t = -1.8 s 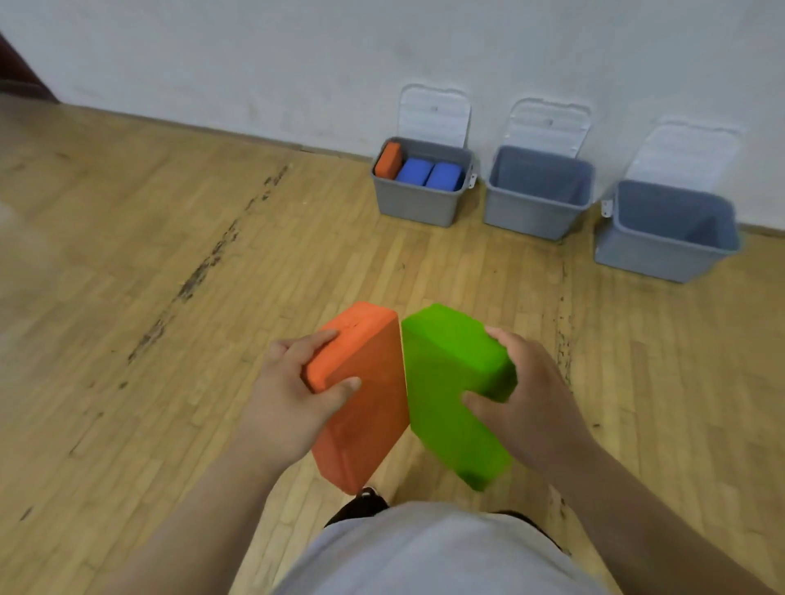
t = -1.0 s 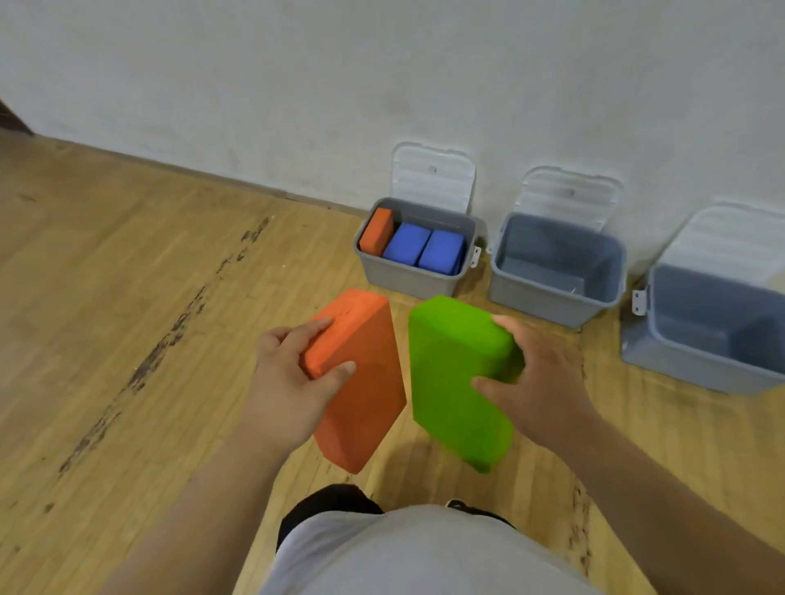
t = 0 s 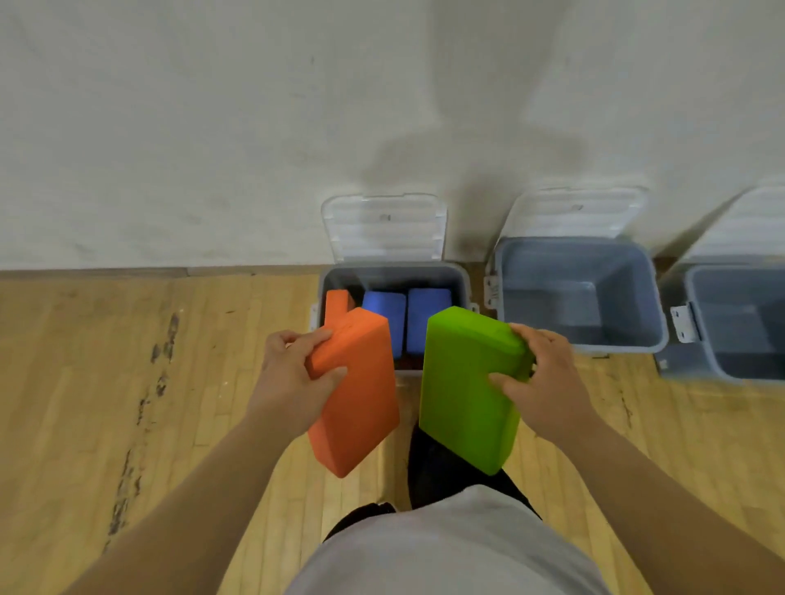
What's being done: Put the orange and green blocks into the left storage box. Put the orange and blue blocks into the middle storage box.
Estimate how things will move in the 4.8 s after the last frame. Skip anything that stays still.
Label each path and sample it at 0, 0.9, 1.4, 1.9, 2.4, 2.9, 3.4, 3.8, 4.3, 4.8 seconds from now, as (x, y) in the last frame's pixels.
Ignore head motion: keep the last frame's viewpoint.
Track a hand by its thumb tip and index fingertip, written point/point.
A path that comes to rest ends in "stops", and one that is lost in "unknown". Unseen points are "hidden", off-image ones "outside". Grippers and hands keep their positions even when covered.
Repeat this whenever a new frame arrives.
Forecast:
orange foam block: (356, 390) (381, 313) (375, 311) (375, 311) (375, 311) hidden hidden hidden hidden hidden
green foam block: (470, 386) (429, 308) (420, 306) (420, 306) (420, 306) hidden hidden hidden hidden hidden
left hand: (342, 366)/(326, 328) (379, 312)/(367, 276) (367, 314)/(358, 282) (389, 332)/(414, 277) outside outside outside outside unknown
right hand: (492, 379)/(510, 330) (418, 311)/(434, 284) (406, 313)/(432, 293) (478, 375)/(541, 363) outside outside outside unknown

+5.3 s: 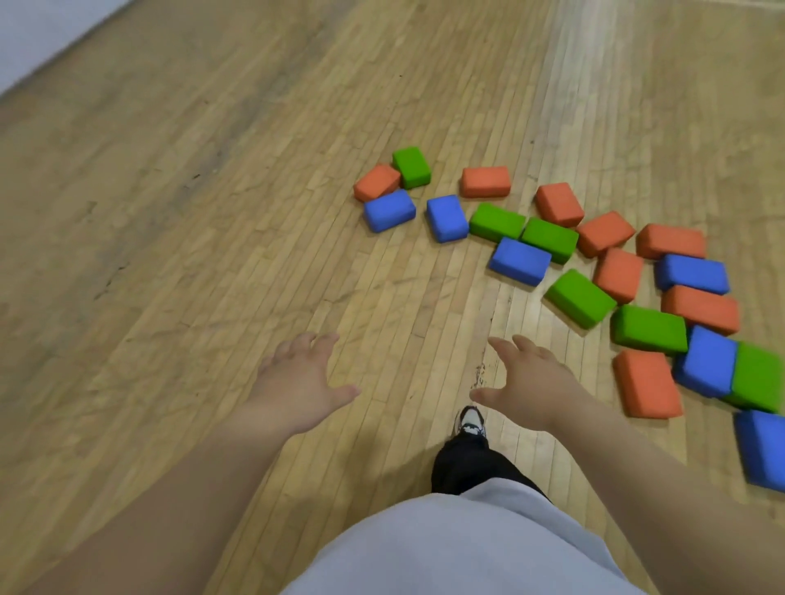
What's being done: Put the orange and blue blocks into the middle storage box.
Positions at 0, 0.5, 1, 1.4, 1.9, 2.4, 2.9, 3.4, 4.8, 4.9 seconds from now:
orange foam block: (377, 183) (377, 183) (377, 183) (377, 183) (377, 183) (377, 183) (384, 181) (385, 164) (385, 350) (391, 369)
blue foam block: (389, 210) (389, 210) (389, 210) (389, 210) (389, 210) (389, 210) (385, 210) (382, 191) (358, 329) (370, 341)
left hand: (360, 381)/(331, 329) (392, 204)/(365, 180) (357, 95)/(345, 79) (371, 68)/(359, 59) (371, 62)/(370, 56) (367, 160)/(364, 155) (370, 180)/(367, 173) (379, 156)/(382, 150) (386, 326)/(396, 351) (397, 349)/(400, 377)
right hand: (470, 389)/(493, 332) (477, 194)/(487, 165) (424, 101)/(445, 86) (424, 67)/(440, 62) (413, 68)/(429, 69) (385, 170)/(404, 166) (384, 197)/(406, 188) (386, 171)/(406, 177) (362, 333)/(352, 370) (374, 347)/(357, 382)

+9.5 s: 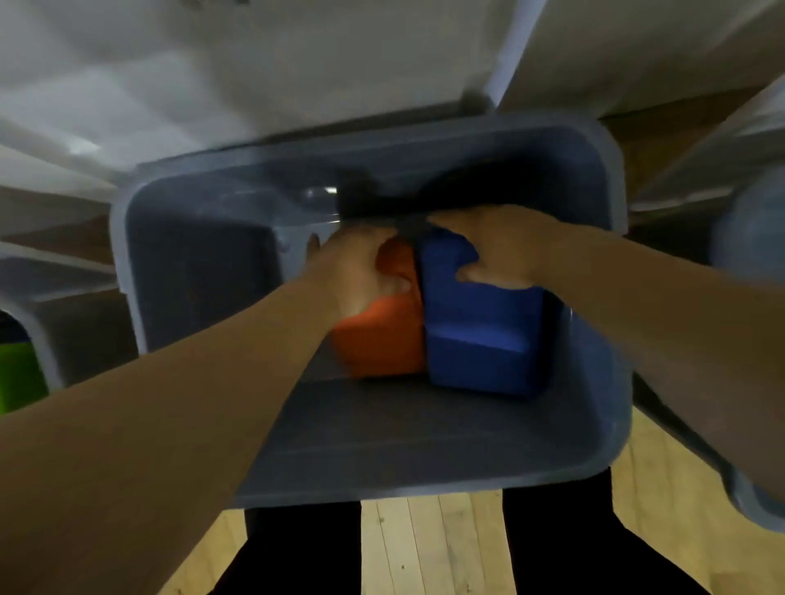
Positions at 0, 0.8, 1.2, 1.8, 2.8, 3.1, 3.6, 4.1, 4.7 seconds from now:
orange foam block: (381, 319) (386, 298) (395, 327) (345, 381) (345, 381) hidden hidden hidden hidden
blue foam block: (483, 313) (470, 315) (478, 342) (453, 381) (453, 381) hidden hidden hidden hidden
left hand: (411, 287)/(395, 228) (381, 355)/(360, 292) (374, 392)/(360, 322) (366, 472)/(338, 383) unknown
right hand: (459, 275)/(437, 211) (446, 314)/(441, 231) (438, 358)/(447, 279) (439, 477)/(456, 375) unknown

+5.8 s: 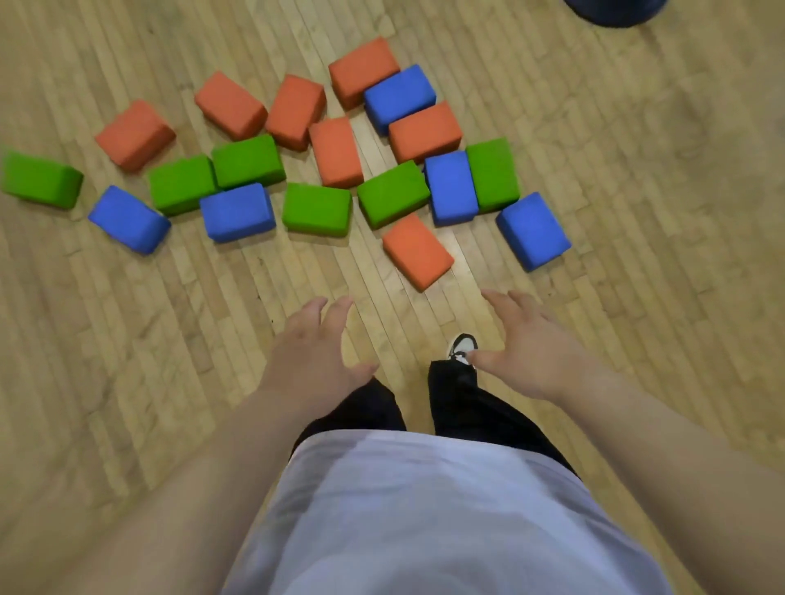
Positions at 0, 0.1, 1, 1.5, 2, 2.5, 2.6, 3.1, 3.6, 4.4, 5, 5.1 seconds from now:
orange foam block: (417, 252) (417, 252) (419, 235) (469, 232) (507, 224) (514, 225) (535, 225) (748, 270) outside outside outside outside
blue foam block: (534, 231) (534, 231) (534, 231) (534, 231) (532, 217) (549, 213) (573, 219) (718, 323) (734, 353) outside hidden outside
left hand: (378, 356)/(346, 289) (391, 293)/(360, 237) (412, 236)/(391, 213) (463, 214)/(457, 196) (508, 218)/(506, 197) (518, 217)/(516, 196) (541, 217)/(542, 196) (745, 272)/(782, 262) outside unknown
right hand: (468, 348)/(487, 283) (481, 295)/(492, 238) (439, 252)/(433, 225) (489, 252)/(492, 224) (535, 233)/(555, 209) (563, 223)/(572, 204) (589, 231)/(600, 215) (734, 316)/(759, 338) (766, 325)/(770, 384) outside unknown

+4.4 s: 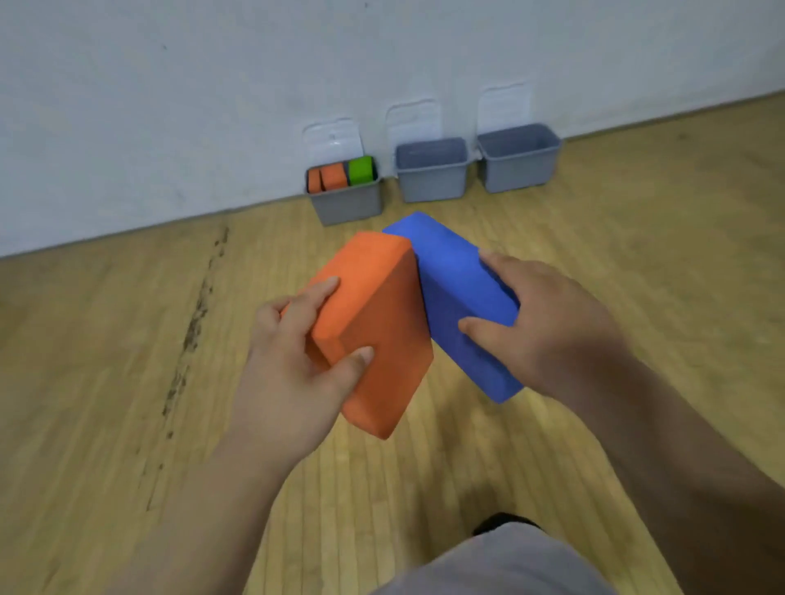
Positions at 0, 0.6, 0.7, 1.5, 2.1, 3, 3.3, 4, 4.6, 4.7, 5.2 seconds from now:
orange foam block: (374, 329) (421, 173) (411, 171) (377, 129) (411, 95) (414, 91) (418, 109) (415, 183) stops
blue foam block: (462, 301) (489, 130) (471, 131) (416, 118) (451, 78) (453, 74) (451, 100) (437, 174) stops
left hand: (366, 351)/(331, 274) (415, 151)/(391, 103) (403, 146)/(384, 104) (373, 95)/(365, 72) (412, 56)/(400, 40) (418, 55)/(410, 50) (423, 74)/(415, 73) (423, 160)/(415, 155) (422, 163)/(415, 160) (419, 161)/(413, 159) (401, 53)/(394, 52)
right hand: (466, 319)/(485, 249) (499, 143)/(521, 89) (474, 139)/(495, 94) (413, 113)/(425, 82) (456, 63)/(463, 38) (454, 57)/(463, 49) (451, 82)/(459, 80) (442, 164)/(447, 157) (435, 166)/(441, 159) (433, 162)/(438, 158) (417, 45)/(423, 41)

